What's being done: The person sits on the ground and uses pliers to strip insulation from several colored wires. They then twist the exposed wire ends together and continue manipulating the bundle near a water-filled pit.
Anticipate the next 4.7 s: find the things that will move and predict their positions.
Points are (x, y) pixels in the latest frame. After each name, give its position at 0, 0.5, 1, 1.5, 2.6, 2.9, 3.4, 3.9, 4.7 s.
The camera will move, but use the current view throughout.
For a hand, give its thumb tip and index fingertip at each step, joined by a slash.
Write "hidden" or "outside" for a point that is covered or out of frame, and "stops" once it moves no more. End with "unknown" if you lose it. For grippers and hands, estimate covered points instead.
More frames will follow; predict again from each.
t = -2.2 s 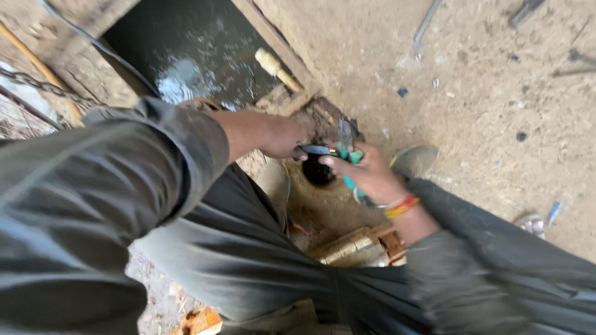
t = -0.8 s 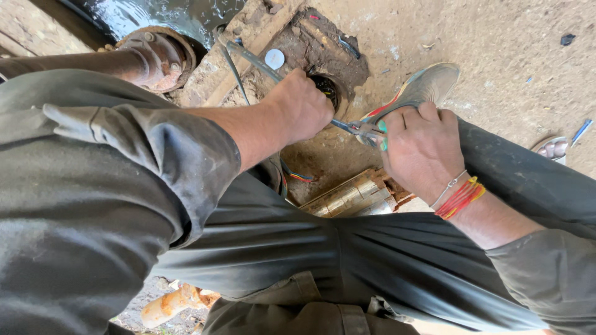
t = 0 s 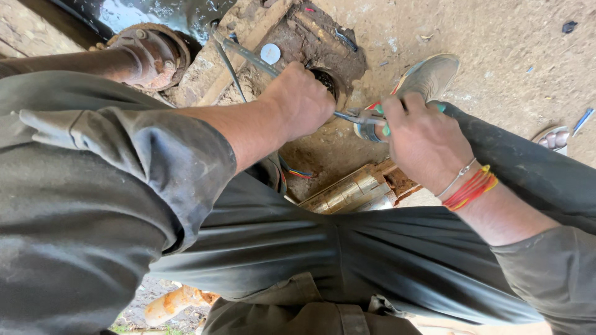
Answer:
pliers with teal handles: (383, 119) (371, 120) (377, 118) (379, 118) (382, 117) (379, 117) (380, 121) (411, 103) (379, 117)
right hand: (380, 127)/(396, 111) (391, 122)/(399, 121) (380, 128)/(397, 101) (379, 129)/(403, 110) (394, 124)/(400, 102) (373, 128)/(401, 102) (386, 124)/(400, 116) (390, 113)/(409, 110) (382, 124)/(399, 96)

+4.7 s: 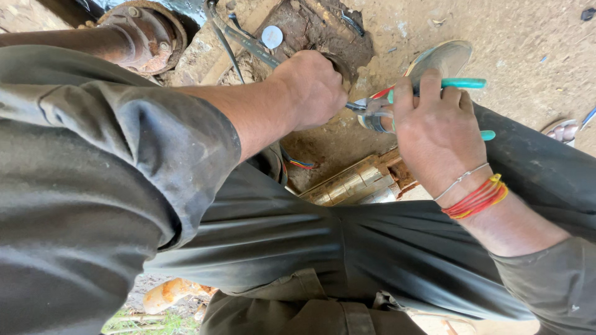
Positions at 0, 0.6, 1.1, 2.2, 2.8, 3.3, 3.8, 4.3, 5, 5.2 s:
pliers with teal handles: (388, 108) (388, 116) (402, 102) (396, 137) (388, 89) (391, 113) (378, 121) (376, 119) (398, 110) (386, 112)
left hand: (305, 114)/(306, 103) (315, 107)/(307, 103) (317, 111)/(312, 106) (320, 108)/(316, 104) (344, 106)/(341, 80) (316, 119)/(314, 110) (312, 119)/(310, 114) (310, 114)/(308, 108) (310, 115)/(314, 106) (313, 115)/(313, 109)
right hand: (392, 116)/(411, 85) (387, 115)/(405, 109) (397, 112)/(418, 101) (378, 135)/(390, 159) (381, 110)/(384, 89) (401, 130)/(405, 107) (396, 130)/(399, 117) (386, 127)/(388, 113) (392, 117)/(405, 108) (383, 122)/(399, 111)

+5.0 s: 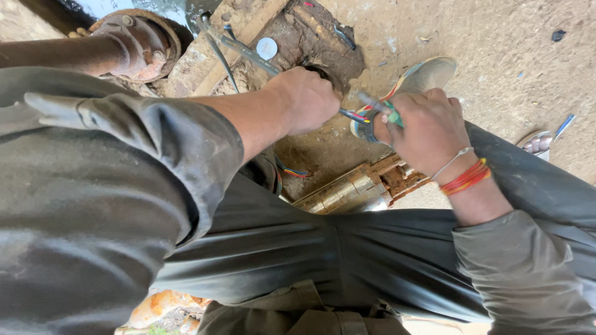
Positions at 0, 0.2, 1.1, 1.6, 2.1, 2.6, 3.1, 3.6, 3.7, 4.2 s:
pliers with teal handles: (390, 114) (378, 115) (371, 114) (372, 118) (370, 118) (370, 121) (369, 128) (393, 113) (390, 119) (380, 123)
left hand: (305, 116)/(309, 107) (308, 115)/(308, 110) (315, 116)/(314, 113) (310, 115)/(310, 113) (311, 116)/(309, 113) (309, 117)/(309, 113) (314, 117)/(314, 117) (317, 119)/(330, 88) (317, 124)/(340, 75) (314, 134)/(355, 75)
right hand: (384, 120)/(397, 112) (376, 125)/(391, 114) (391, 123)/(387, 93) (394, 126)/(390, 102) (391, 123)/(390, 107) (388, 122)/(391, 114) (369, 128)/(380, 120) (387, 121)/(404, 113) (383, 126)/(405, 119) (389, 130)/(393, 106)

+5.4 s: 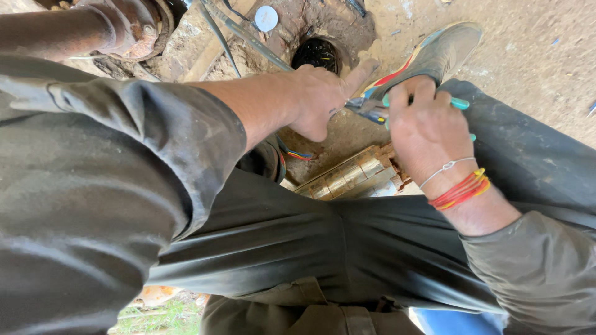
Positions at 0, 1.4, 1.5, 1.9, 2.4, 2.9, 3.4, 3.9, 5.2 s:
pliers with teal handles: (384, 109) (388, 103) (386, 104) (378, 106) (379, 108) (378, 110) (377, 119) (402, 101) (378, 106)
grey cable with colored wires: (269, 55) (265, 52) (265, 49) (265, 49) (264, 51) (267, 44) (275, 35) (266, 44) (264, 49)
left hand: (314, 127)/(369, 54) (314, 102)/(316, 102) (313, 103)/(313, 104) (313, 103)/(311, 105) (313, 106)/(312, 107) (311, 98)/(314, 99) (318, 95)/(324, 94) (322, 93)/(332, 82) (309, 120)/(353, 50)
right hand: (405, 109)/(407, 99) (400, 116)/(404, 88) (405, 115)/(402, 84) (402, 107)/(406, 101) (401, 111)/(405, 101) (391, 118)/(395, 103) (376, 129)/(383, 119) (401, 109)/(409, 97) (403, 112)/(406, 92)

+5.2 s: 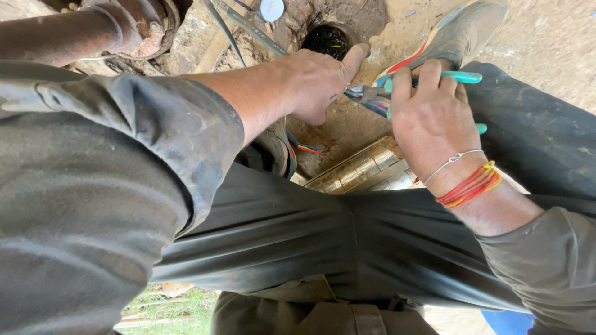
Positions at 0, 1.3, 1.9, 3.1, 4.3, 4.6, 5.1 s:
pliers with teal handles: (386, 94) (393, 90) (375, 98) (376, 105) (428, 80) (422, 85) (416, 88)
left hand: (315, 112)/(358, 36) (314, 114)/(356, 38) (314, 116)/(358, 39) (314, 118)/(358, 46) (372, 61)/(351, 76) (377, 90)/(355, 90) (375, 63)/(361, 77)
right hand: (413, 99)/(416, 78) (410, 97)/(416, 86) (404, 102)/(404, 74) (394, 100)/(397, 95) (385, 89)/(388, 84) (392, 92)/(394, 84) (399, 73)/(385, 75)

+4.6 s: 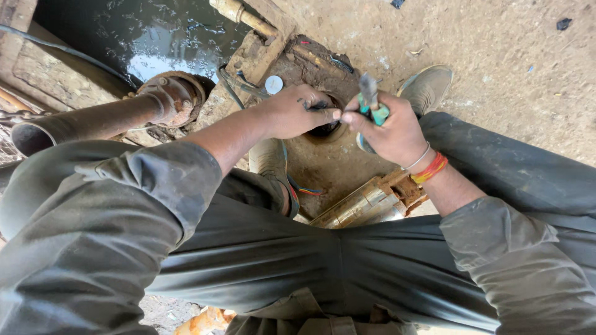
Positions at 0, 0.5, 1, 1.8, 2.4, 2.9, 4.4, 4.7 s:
pliers with teal handles: (372, 105) (369, 108) (367, 79) (352, 68) (339, 74) (345, 76) (348, 69) (323, 101)
grey cable with colored wires: (255, 91) (257, 91) (315, 72) (309, 68) (312, 76) (317, 76) (301, 70) (291, 58)
left hand: (341, 113)/(329, 117) (336, 95)/(330, 106) (326, 79)/(317, 77) (319, 70)/(309, 75) (306, 69)/(312, 89) (312, 70)/(303, 58) (283, 61)/(277, 77) (268, 48)/(264, 61)
right hand: (351, 113)/(354, 108) (353, 98)/(346, 102) (341, 73)/(344, 58) (333, 68)/(328, 60) (328, 77)/(320, 70) (333, 75)/(324, 71) (335, 65)/(334, 61) (307, 105)/(301, 88)

